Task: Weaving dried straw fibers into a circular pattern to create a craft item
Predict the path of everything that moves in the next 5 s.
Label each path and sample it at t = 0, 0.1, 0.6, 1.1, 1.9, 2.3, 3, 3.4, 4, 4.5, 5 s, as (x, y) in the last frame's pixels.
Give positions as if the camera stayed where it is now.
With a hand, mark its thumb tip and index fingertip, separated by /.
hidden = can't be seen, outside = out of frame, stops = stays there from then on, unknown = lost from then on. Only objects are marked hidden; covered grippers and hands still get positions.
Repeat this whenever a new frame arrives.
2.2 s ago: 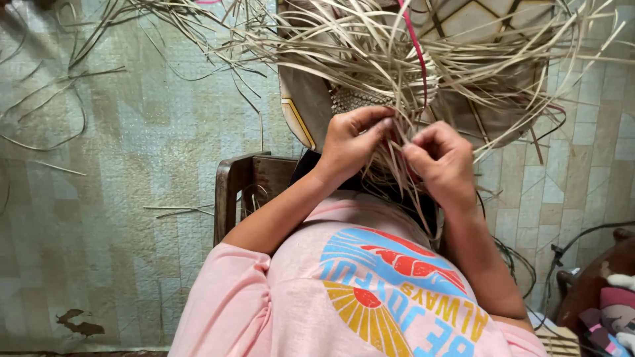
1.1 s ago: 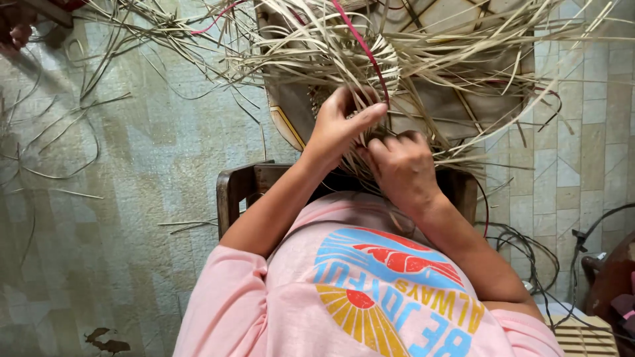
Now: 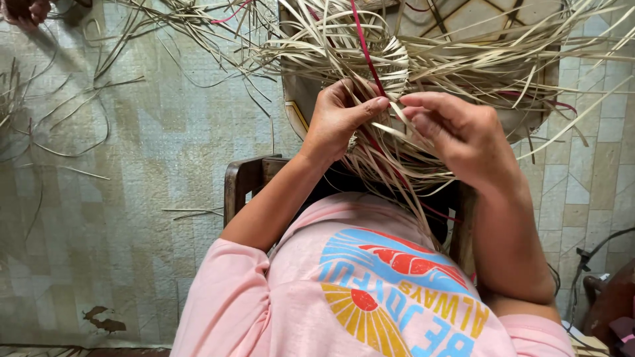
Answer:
woven straw piece with loose strands: (375, 94) (376, 95) (372, 95) (376, 88) (356, 94) (357, 87) (362, 89) (385, 85) (374, 90) (377, 95) (372, 96)
left hand: (389, 101)/(380, 91) (389, 103)/(380, 92) (393, 115)/(387, 104) (392, 101)/(389, 91) outside/(264, 13) (383, 106)/(376, 111) (393, 105)/(388, 83) (413, 95)/(394, 15) (376, 164)/(378, 163) (346, 101)/(340, 104) (256, 108)/(266, 80)
right hand: (412, 128)/(402, 108) (411, 111)/(398, 106) (380, 88)/(376, 92) (409, 138)/(406, 129) (399, 160)/(408, 162) (383, 165)/(391, 165) (388, 102)/(389, 98) (260, 240)/(263, 232) (404, 96)/(400, 91) (402, 101)/(397, 97) (407, 101)/(398, 98)

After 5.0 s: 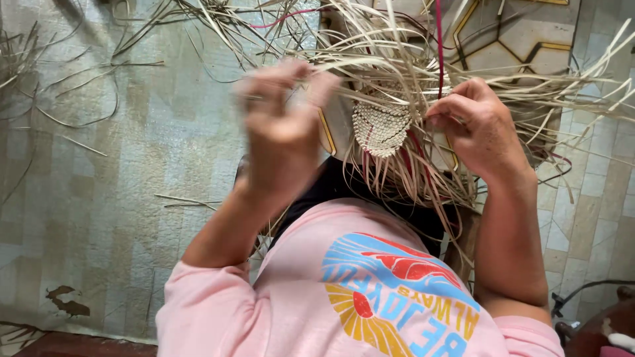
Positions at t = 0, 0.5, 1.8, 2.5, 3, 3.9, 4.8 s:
woven straw piece with loose strands: (402, 109) (413, 111) (469, 117) (497, 81) (459, 87) (477, 115) (483, 108)
left hand: (306, 98)/(323, 73) (407, 118)/(395, 123) (440, 140)/(439, 138) (525, 41)/(508, 50) (448, 104)/(447, 105) (467, 143)/(469, 137) (480, 138)/(481, 129)
right hand: (433, 119)/(427, 114) (419, 137)/(431, 127) (436, 141)/(451, 142) (419, 149)/(424, 120) (402, 220)/(409, 216) (488, 139)/(494, 144) (479, 172)/(484, 147)

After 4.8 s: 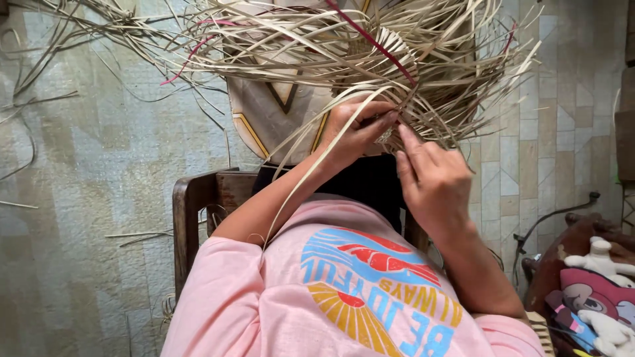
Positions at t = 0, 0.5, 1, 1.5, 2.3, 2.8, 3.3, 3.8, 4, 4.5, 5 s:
woven straw piece with loose strands: (392, 87) (385, 90) (382, 87) (375, 83) (370, 76) (373, 81) (378, 81) (378, 79) (374, 79) (380, 86) (375, 89)
left hand: (398, 117)/(397, 108) (384, 123)/(387, 114) (380, 126)/(382, 122) (373, 121)/(374, 121) (371, 117)/(376, 112) (376, 121)/(379, 117) (376, 121)/(382, 112) (382, 124)/(380, 113) (381, 120)/(382, 116) (378, 118)/(380, 109) (381, 126)/(382, 118)
right hand: (402, 151)/(401, 127) (425, 126)/(426, 95) (449, 106)/(447, 92) (402, 102)/(398, 94) (374, 111)/(371, 99) (395, 141)/(383, 133) (402, 104)/(398, 97) (380, 114)/(376, 112) (377, 111)/(377, 107) (391, 125)/(393, 132) (400, 117)/(402, 109)

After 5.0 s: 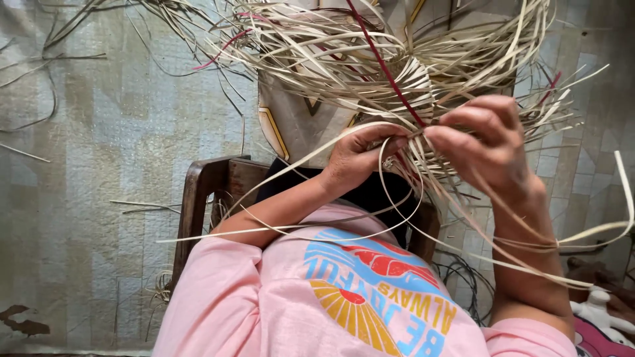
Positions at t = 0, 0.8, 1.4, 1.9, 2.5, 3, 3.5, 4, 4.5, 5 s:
woven straw piece with loose strands: (407, 106) (404, 106) (403, 109) (400, 103) (420, 97) (422, 104) (411, 109) (407, 109) (410, 111) (405, 102)
left hand: (405, 144)/(408, 135) (409, 148)/(410, 140) (411, 154)/(413, 140) (408, 137)/(408, 125) (417, 127)/(422, 112) (428, 130)/(429, 120) (418, 143)/(420, 134) (412, 138)/(414, 129) (425, 156)/(430, 132) (415, 105)/(414, 118)
right hand: (428, 139)/(431, 132) (418, 149)/(417, 158) (404, 145)/(406, 127) (421, 149)/(429, 138) (431, 125)/(431, 110) (439, 137)/(431, 137) (413, 105)/(411, 113) (411, 144)/(414, 138) (412, 132)/(410, 126) (411, 154)/(403, 128)

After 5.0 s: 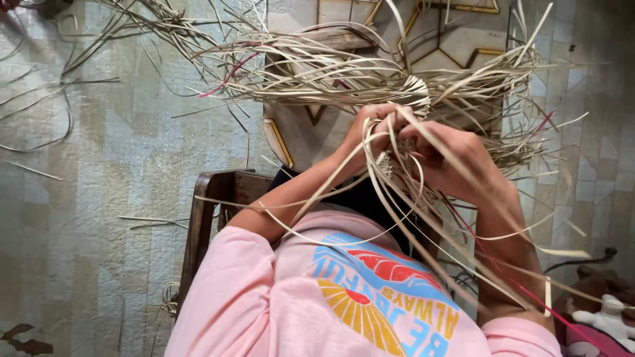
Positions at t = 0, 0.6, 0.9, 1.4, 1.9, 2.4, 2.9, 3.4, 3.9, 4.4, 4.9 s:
woven straw piece with loose strands: (402, 109) (384, 101) (389, 98) (386, 99) (383, 108) (390, 111) (393, 115) (388, 114) (391, 116) (393, 117) (387, 114)
left hand: (411, 112)/(411, 124) (325, 38)/(330, 33) (263, 39)/(284, 49) (378, 130)/(381, 123) (366, 145)/(372, 148) (286, 164)/(295, 142) (399, 149)/(401, 137) (391, 148)/(396, 148) (385, 143)/(389, 138) (385, 141)/(390, 136) (401, 122)/(396, 119)
right hand: (409, 156)/(401, 132) (441, 200)/(423, 193) (511, 228)/(481, 209) (407, 81)/(392, 60) (407, 115)/(383, 86) (418, 111)/(403, 79) (414, 125)/(395, 89) (379, 140)/(378, 129) (413, 155)/(416, 154) (436, 133)/(438, 119) (400, 131)/(409, 116)

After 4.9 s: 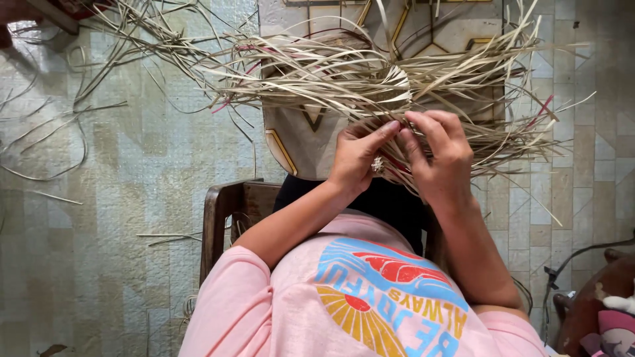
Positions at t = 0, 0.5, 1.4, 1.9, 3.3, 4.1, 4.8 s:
woven straw piece with loose strands: (387, 114) (391, 111) (387, 115) (385, 115) (387, 133) (386, 133) (380, 131)
left hand: (402, 121)/(396, 118) (406, 127)/(408, 102) (387, 205)/(387, 201) (378, 138)/(375, 139) (385, 164)/(390, 164) (388, 164)/(392, 160) (382, 163)/(384, 160)
right hand: (401, 131)/(409, 115) (394, 117)/(405, 116) (411, 107)/(401, 107) (404, 136)/(405, 127) (414, 138)/(391, 104) (410, 192)/(402, 177) (429, 156)/(429, 187)

